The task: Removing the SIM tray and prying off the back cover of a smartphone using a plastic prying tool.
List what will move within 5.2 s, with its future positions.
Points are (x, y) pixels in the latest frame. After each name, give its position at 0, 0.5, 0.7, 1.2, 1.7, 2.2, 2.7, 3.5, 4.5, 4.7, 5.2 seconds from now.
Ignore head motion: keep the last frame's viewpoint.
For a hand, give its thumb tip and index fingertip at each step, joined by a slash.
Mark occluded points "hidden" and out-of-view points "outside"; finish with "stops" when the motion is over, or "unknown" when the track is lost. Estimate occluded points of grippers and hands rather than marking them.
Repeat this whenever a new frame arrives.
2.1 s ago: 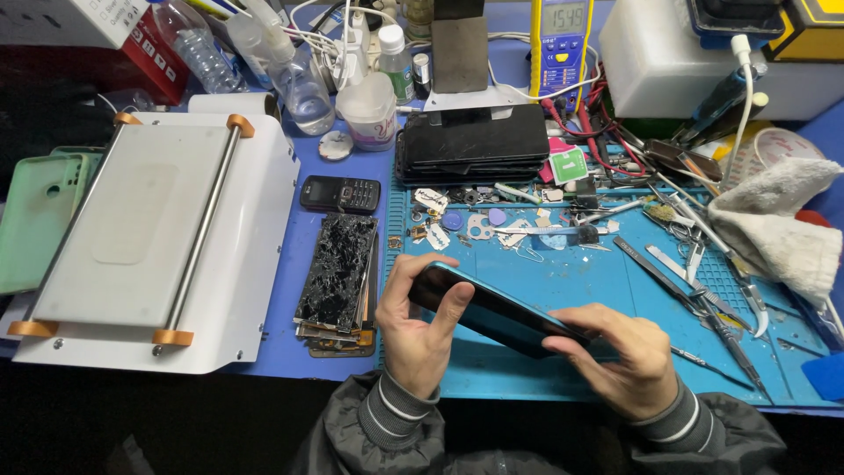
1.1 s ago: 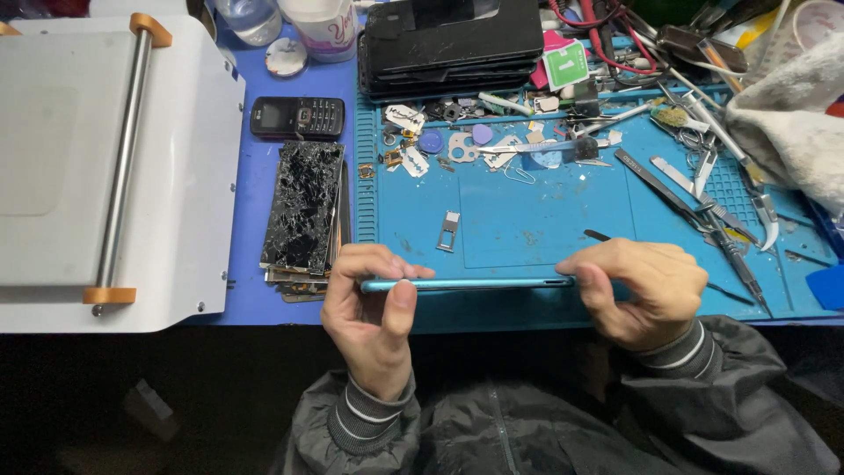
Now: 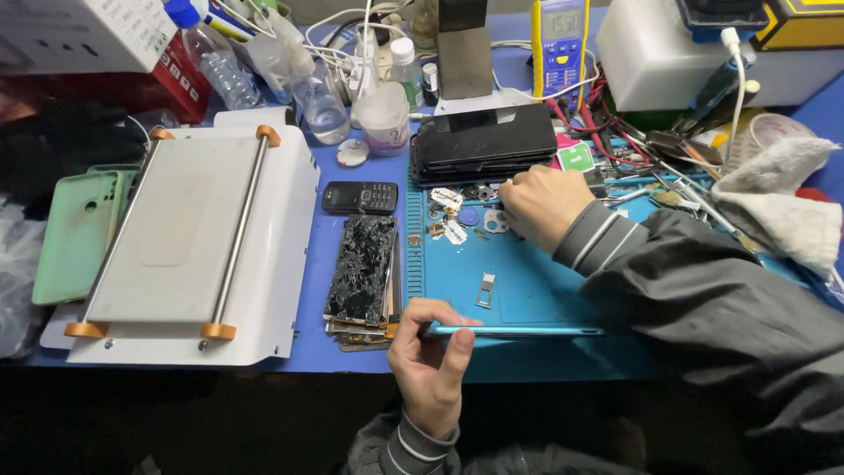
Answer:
blue smartphone: (514, 331) (517, 328) (517, 328) (519, 326) (532, 303) (535, 299) (541, 296) (575, 295) (576, 297) (598, 301) (663, 303)
purple plastic prying pick: hidden hidden hidden hidden (638, 284) (602, 303) (602, 301) (628, 309) (642, 300) (674, 306) (706, 317)
left hand: (474, 330)/(459, 323) (476, 329)/(459, 322) (476, 329)/(459, 322) (479, 326)/(461, 323) (496, 285)/(485, 271) (498, 284)/(485, 261) (515, 283)/(507, 266) (589, 275)/(565, 278) (601, 285)/(582, 290) (623, 296)/(613, 299) (641, 301)/(667, 284)
right hand: (516, 212)/(524, 202) (520, 211)/(523, 213) (521, 213)/(534, 216) (516, 205)/(515, 200) (651, 294)/(637, 265) (599, 316)/(604, 299) (599, 315)/(608, 300) (610, 316)/(642, 322) (617, 305)/(666, 316) (643, 316)/(706, 316) (699, 335)/(722, 325)

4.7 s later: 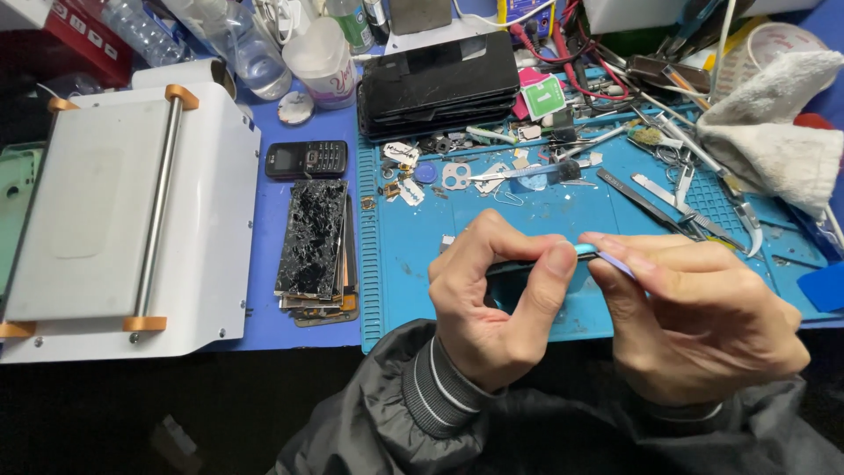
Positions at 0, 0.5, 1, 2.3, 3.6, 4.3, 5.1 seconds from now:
blue smartphone: (534, 264) (603, 261) (603, 259) (501, 253) (546, 257) (544, 254) (550, 256)
purple plastic prying pick: (616, 264) (652, 273) (638, 273) hidden hidden hidden hidden
thin metal pry tool: hidden hidden hidden (592, 251) (758, 212) hidden hidden
left hand: (561, 257)/(551, 260) (578, 262)/(609, 240) (575, 249)/(583, 199) (478, 238)/(486, 232) (575, 276)/(539, 237) (574, 272)/(539, 233) (580, 274)/(544, 232)
right hand: (591, 273)/(654, 271) (651, 289)/(673, 279) (660, 293)/(641, 278) (605, 262)/(603, 240) (648, 234)/(698, 192) (650, 262)/(676, 235) (634, 276)/(639, 264)

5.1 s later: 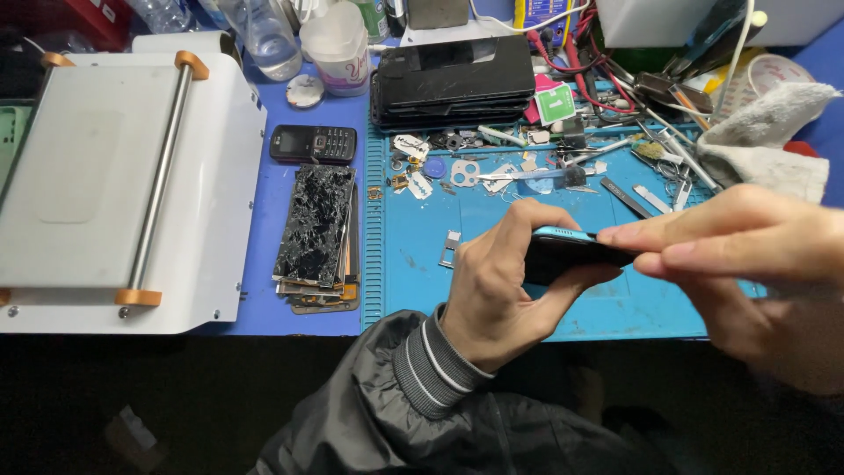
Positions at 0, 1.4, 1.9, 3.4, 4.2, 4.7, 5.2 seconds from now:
blue smartphone: (574, 252) (557, 246) (551, 245) (529, 241) (561, 269) (563, 273) (564, 257)
thin metal pry tool: hidden (813, 422) (797, 423) (707, 210) (615, 234) stops
left hand: (601, 272)/(571, 227) (590, 268)/(566, 215) (584, 265)/(558, 214) (556, 264)/(510, 219) (573, 281)/(542, 255) (558, 266)/(546, 255) (573, 271)/(542, 242)
right hand: (653, 276)/(662, 264) (626, 320)/(619, 293) (620, 317)/(606, 288) (694, 226)/(692, 193) unknown

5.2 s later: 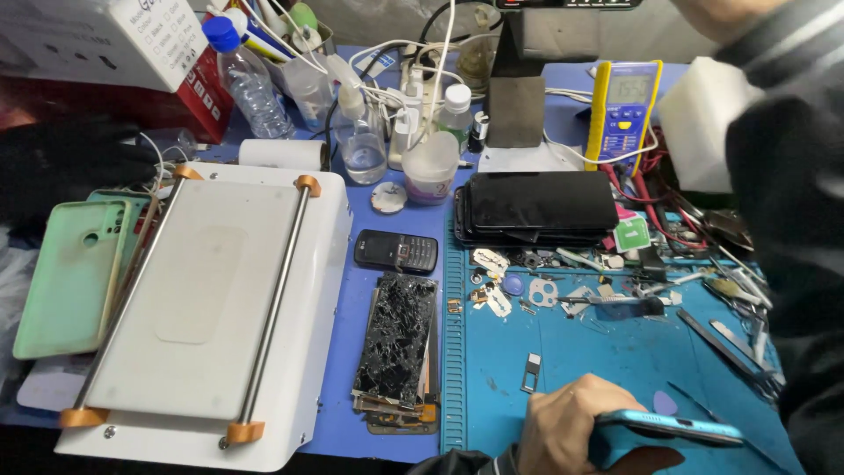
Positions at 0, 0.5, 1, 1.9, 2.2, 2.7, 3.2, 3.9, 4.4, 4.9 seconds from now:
blue smartphone: (666, 431) (650, 388) (609, 413) (665, 429) (675, 429) (702, 441) (683, 449) (675, 447) (671, 454) (671, 443)
purple plastic prying pick: (665, 402) (665, 402) (665, 402) (722, 430) (752, 445) (778, 457) outside outside outside outside
left hand: (678, 451)/(638, 407) (646, 404)/(623, 378) (591, 427)/(588, 406) (655, 439)/(646, 418) (674, 442)/(668, 418) (703, 449)/(711, 422) (719, 444)/(729, 430) (748, 458)/(730, 433) (745, 462)/(731, 448) (751, 461)/(731, 438)
right hand: outside (709, 413)/(707, 382) (689, 420)/(685, 392) (739, 437)/(757, 418) (739, 451)/(774, 438) (752, 459)/(809, 469) outside (737, 468)/outside (746, 474)/outside (748, 474)/outside

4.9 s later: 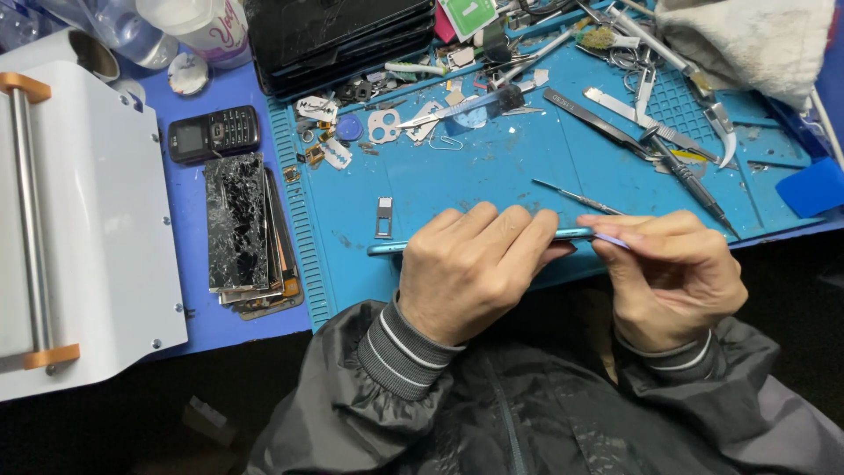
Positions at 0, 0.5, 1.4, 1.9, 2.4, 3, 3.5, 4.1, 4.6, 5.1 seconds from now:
blue smartphone: (485, 240) (482, 244) (481, 245) (479, 244) (477, 242) (473, 240) (454, 249) (451, 247) (509, 245) (485, 240)
purple plastic prying pick: (611, 240) (608, 243) (612, 243) (609, 241) (595, 239) (577, 239) (565, 241) (560, 242) (556, 244) (541, 235)
left hand: (564, 230)/(543, 214) (563, 228)/(541, 219) (564, 231)/(540, 224) (563, 227)/(539, 224) (560, 228)/(538, 219) (554, 223)/(531, 222) (548, 230)/(540, 236) (542, 228)/(534, 234) (525, 239)/(485, 243) (474, 246)/(445, 233)
right hand: (595, 243)/(641, 247) (592, 244)/(640, 256) (596, 240)/(640, 249) (595, 237)/(637, 248) (590, 240)/(612, 254) (603, 240)/(590, 244) (589, 274)/(569, 248) (574, 272)/(555, 246) (588, 256)/(564, 244) (562, 232)/(551, 239)

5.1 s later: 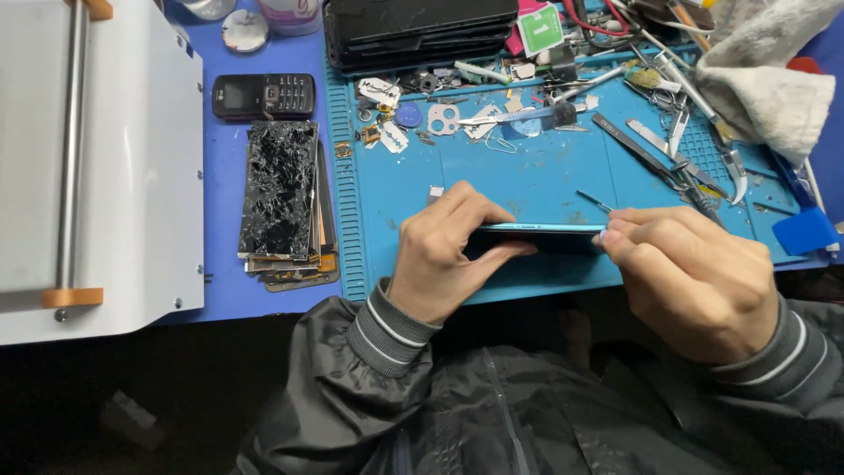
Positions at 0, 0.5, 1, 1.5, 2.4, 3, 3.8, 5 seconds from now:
blue smartphone: (541, 237) (519, 238) (505, 228) (499, 226) (516, 231) (536, 232) stops
purple plastic prying pick: (603, 236) (548, 234) (567, 219) (556, 229) (572, 242) (593, 235) stops
left hand: (525, 243)/(506, 225) (533, 243)/(515, 224) (494, 238)/(484, 213) (518, 220)/(490, 210) (555, 241)/(518, 226) (555, 249)/(539, 222) (556, 248)/(535, 232) (553, 248)/(536, 224)
right hand: (618, 237)/(611, 242) (568, 237)/(554, 231) (579, 215)/(582, 216) (544, 230)/(577, 234) (556, 237)/(598, 249) (572, 239)/(619, 243) (572, 239)/(619, 246) (572, 244)/(629, 236)

